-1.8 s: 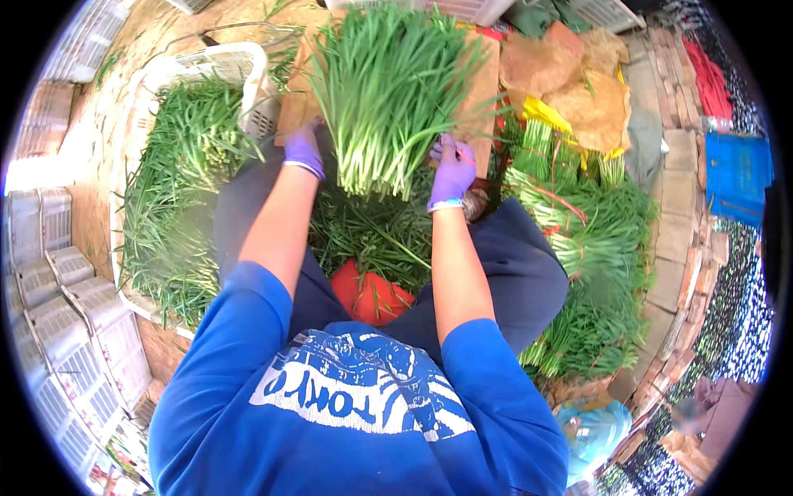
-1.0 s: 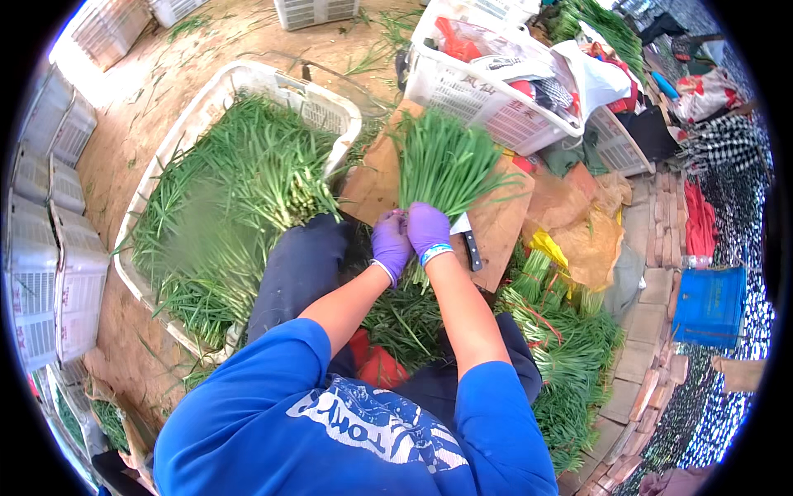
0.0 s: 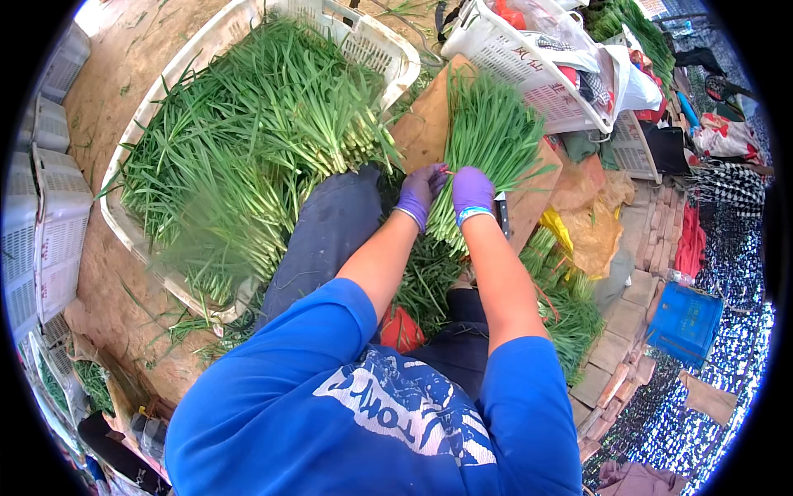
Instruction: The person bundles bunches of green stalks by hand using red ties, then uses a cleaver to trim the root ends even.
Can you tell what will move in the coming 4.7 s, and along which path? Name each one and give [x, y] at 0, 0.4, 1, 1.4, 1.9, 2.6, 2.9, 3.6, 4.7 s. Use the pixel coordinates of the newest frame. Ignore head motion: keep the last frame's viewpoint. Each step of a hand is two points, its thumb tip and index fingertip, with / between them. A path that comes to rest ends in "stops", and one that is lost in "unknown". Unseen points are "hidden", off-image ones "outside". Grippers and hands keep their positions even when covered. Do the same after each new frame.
bundle of green stalks: [481, 151] [479, 146] [480, 150] [478, 147] [478, 145] [481, 144] [477, 150] [465, 129] [595, 168]
red tie: [446, 171] [444, 173] [447, 169] [444, 167] [441, 169] [451, 171] [457, 172] [443, 172] [575, 151]
left hand: [433, 166]/[441, 166] [430, 167]/[441, 166] [440, 171]/[440, 157] [443, 173]/[440, 166] [442, 174]/[438, 175] [449, 171]/[454, 170] [446, 162]/[447, 164] [440, 151]/[449, 148] [560, 191]/[557, 151]
right hand: [459, 177]/[460, 183] [454, 176]/[456, 181] [459, 176]/[461, 183] [453, 174]/[457, 181] [447, 173]/[452, 181] [449, 172]/[452, 180] [470, 179]/[492, 169] [437, 185]/[470, 170] [580, 191]/[589, 168]

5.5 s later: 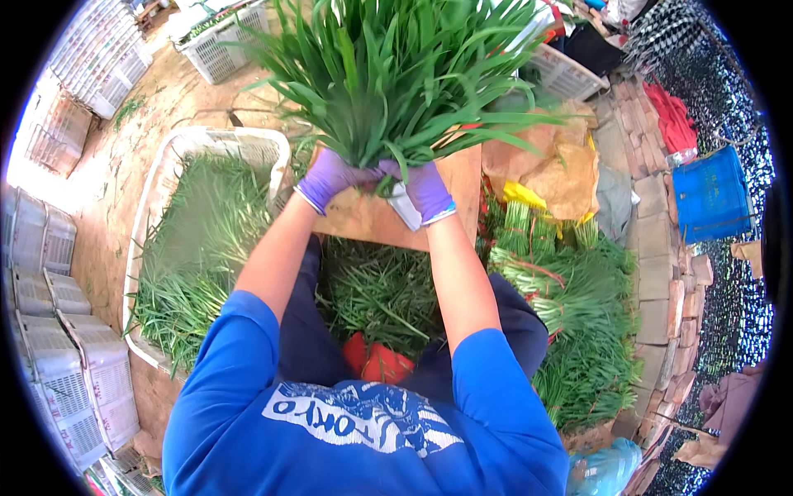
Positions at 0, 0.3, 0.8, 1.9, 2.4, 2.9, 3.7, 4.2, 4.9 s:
bundle of green stalks: [390, 93] [384, 131] [402, 184] [402, 175] [397, 169] [393, 173] [390, 169] [364, 175] [362, 196]
cleaver with black handle: [406, 208] [406, 208] [406, 208] [406, 208] [406, 208] [406, 208] [406, 208] [475, 184] [503, 209]
red tie: hidden hidden [380, 202] hidden [366, 201] [365, 199] [364, 197] [350, 179] [405, 256]
left hand: [377, 178]/[371, 152] [372, 210]/[366, 173] [343, 185]/[320, 149] [375, 222]/[352, 179] [365, 226]/[347, 175] [366, 222]/[350, 175] [368, 214]/[361, 198] [354, 201]/[393, 181] [415, 240]/[423, 198]
right hand: [382, 173]/[384, 154] [371, 199]/[377, 170] [470, 212]/[467, 209] [398, 229]/[393, 246] [373, 218]/[367, 221] [367, 257]/[365, 259] [446, 222]/[464, 204] [462, 222]/[466, 217] [487, 244]/[483, 242]

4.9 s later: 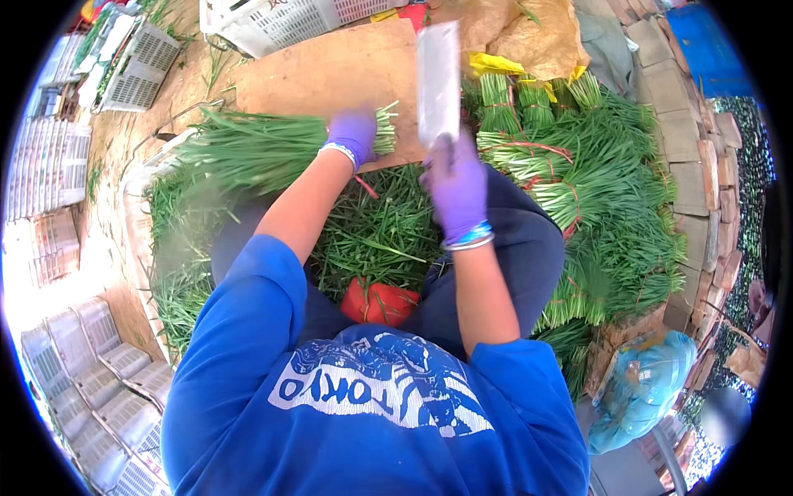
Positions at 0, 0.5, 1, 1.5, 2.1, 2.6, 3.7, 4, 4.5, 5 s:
bundle of green stalks: [285, 146] [284, 148] [280, 150] [277, 145] [267, 276] [465, 349] [451, 388] [452, 377] [455, 333] [448, 332]
cleaver with black handle: [439, 93] [387, 128] [386, 127] [381, 106] [411, 135] stops
red tie: [363, 184] [365, 186] [360, 184] [356, 183] [240, 393] [510, 343] [512, 380] [513, 348] [511, 297] [505, 299]
left hand: [372, 160]/[365, 111] [372, 141]/[363, 123] [370, 150]/[362, 122] [371, 143]/[360, 115] [299, 350]/[246, 230] [454, 390]/[479, 293] [472, 344]/[503, 264] [485, 327]/[490, 279] [511, 336]/[489, 255] [510, 332]/[499, 250]
right hand: [439, 142]/[436, 140] [384, 153]/[387, 151] [386, 161]/[387, 161] [378, 137]/[384, 135] [290, 315]/[280, 172] [571, 346]/[603, 300] [563, 384]/[526, 394] [527, 408]/[502, 416] [511, 410]/[531, 408] [464, 357]/[465, 350]

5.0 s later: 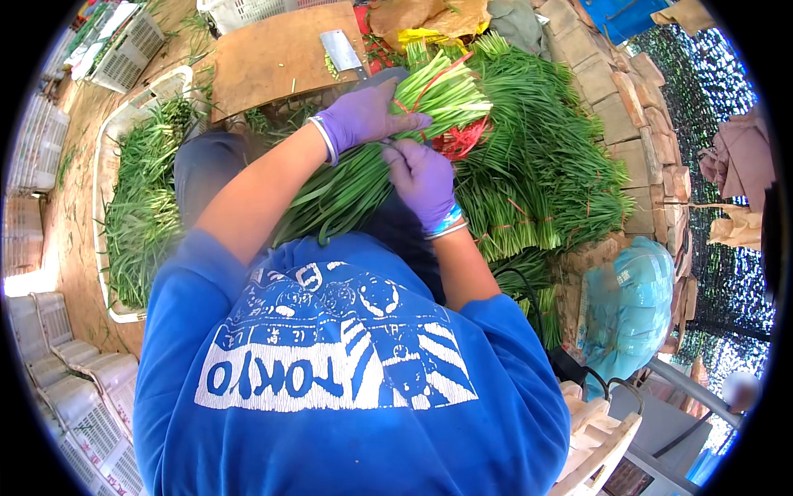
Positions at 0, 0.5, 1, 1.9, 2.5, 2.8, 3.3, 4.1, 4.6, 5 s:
bundle of green stalks: [372, 155] [377, 151] [375, 150] [360, 155] [357, 147] [342, 132] [351, 140] [365, 93] [525, 183] [554, 265]
red tie: [415, 105] [412, 106] [409, 106] [429, 156] [373, 142] [341, 136] [365, 168] [391, 131] [610, 242] [587, 311]
left hand: [425, 124]/[403, 75] [423, 116]/[406, 75] [419, 116]/[397, 76] [414, 166]/[400, 92] [408, 155]/[409, 103] [394, 153]/[385, 99] [392, 174]/[378, 99] [441, 153]/[451, 80] [366, 118]/[384, 78] [314, 129]/[326, 105]
right hand: [387, 154]/[388, 152] [475, 164]/[486, 140] [452, 122]/[454, 118] [451, 157]/[436, 187] [436, 140]/[419, 168] [486, 175]/[504, 149] [525, 173]/[512, 164] [382, 194]/[428, 103] [585, 236]/[583, 212] [576, 315]/[580, 308]

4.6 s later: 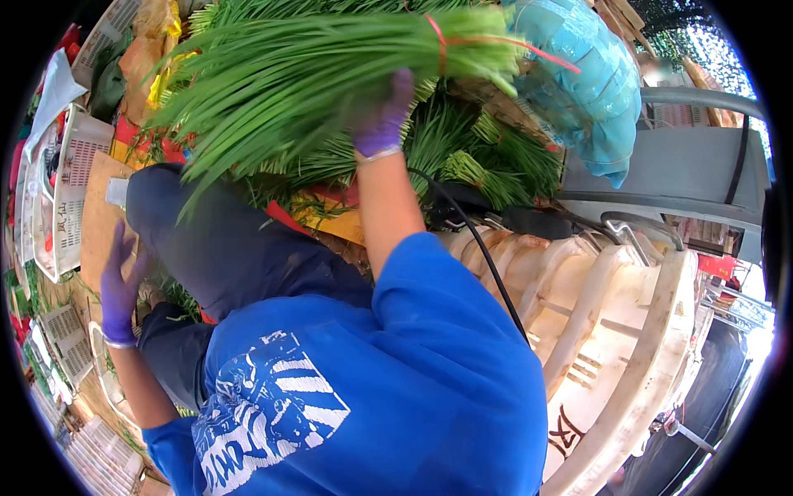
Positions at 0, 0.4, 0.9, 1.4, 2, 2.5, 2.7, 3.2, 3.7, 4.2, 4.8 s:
bundle of green stalks: [341, 74] [461, 95] [467, 130] [467, 130] hidden hidden hidden hidden hidden hidden hidden
loose bunch of green stalks: hidden hidden hidden hidden hidden hidden hidden [182, 426] [177, 423] [184, 461] outside
red tie: [442, 43] [524, 115] hidden hidden hidden hidden hidden hidden hidden hidden hidden
left hand: [144, 257]/[121, 220] [149, 290]/[138, 263] [136, 303]/[122, 282] [182, 303]/[176, 293] [174, 284]/[190, 292] [182, 304]/[195, 299] [168, 377]/[160, 370] [208, 404]/[162, 379] [199, 398]/[161, 373] outside outside
right hand: [396, 75]/[379, 50] [516, 131]/[516, 117] [199, 193]/[192, 176] [171, 274]/[158, 263] [175, 281]/[152, 275] [192, 294]/[190, 288] [178, 298]/[180, 291] [174, 276]/[181, 274] [173, 289]/[178, 286] stops

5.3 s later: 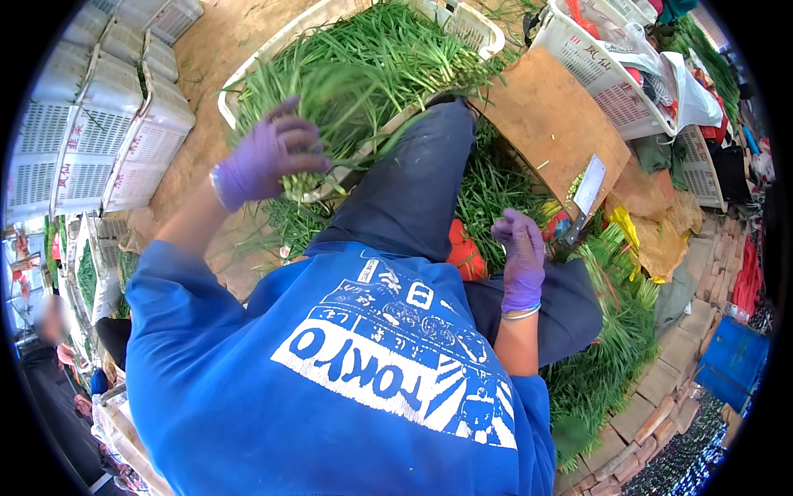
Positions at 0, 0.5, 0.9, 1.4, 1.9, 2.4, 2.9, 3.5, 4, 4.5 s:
loose bunch of green stalks: [316, 118] [562, 137] [541, 171] [555, 175] [604, 144] [619, 99] [600, 98] [607, 113] [586, 111] [600, 119]
left hand: [288, 168]/[330, 168] [508, 208]/[515, 215] [489, 230]/[492, 232] [522, 160]/[520, 152] [581, 171]/[597, 126] [612, 102]/[620, 51] [659, 79]/[654, 88] [593, 281]/[652, 258] [594, 318]/[654, 292] [543, 40]/outside
right hand: [518, 225]/[507, 213] [557, 197]/[530, 176] [523, 209]/[509, 209] [540, 203]/[531, 184] [599, 147]/[616, 132] [617, 108]/[627, 86] [590, 73]/[608, 63] [627, 88]/[649, 90] [616, 88]/[630, 87] [627, 83]/[638, 81]

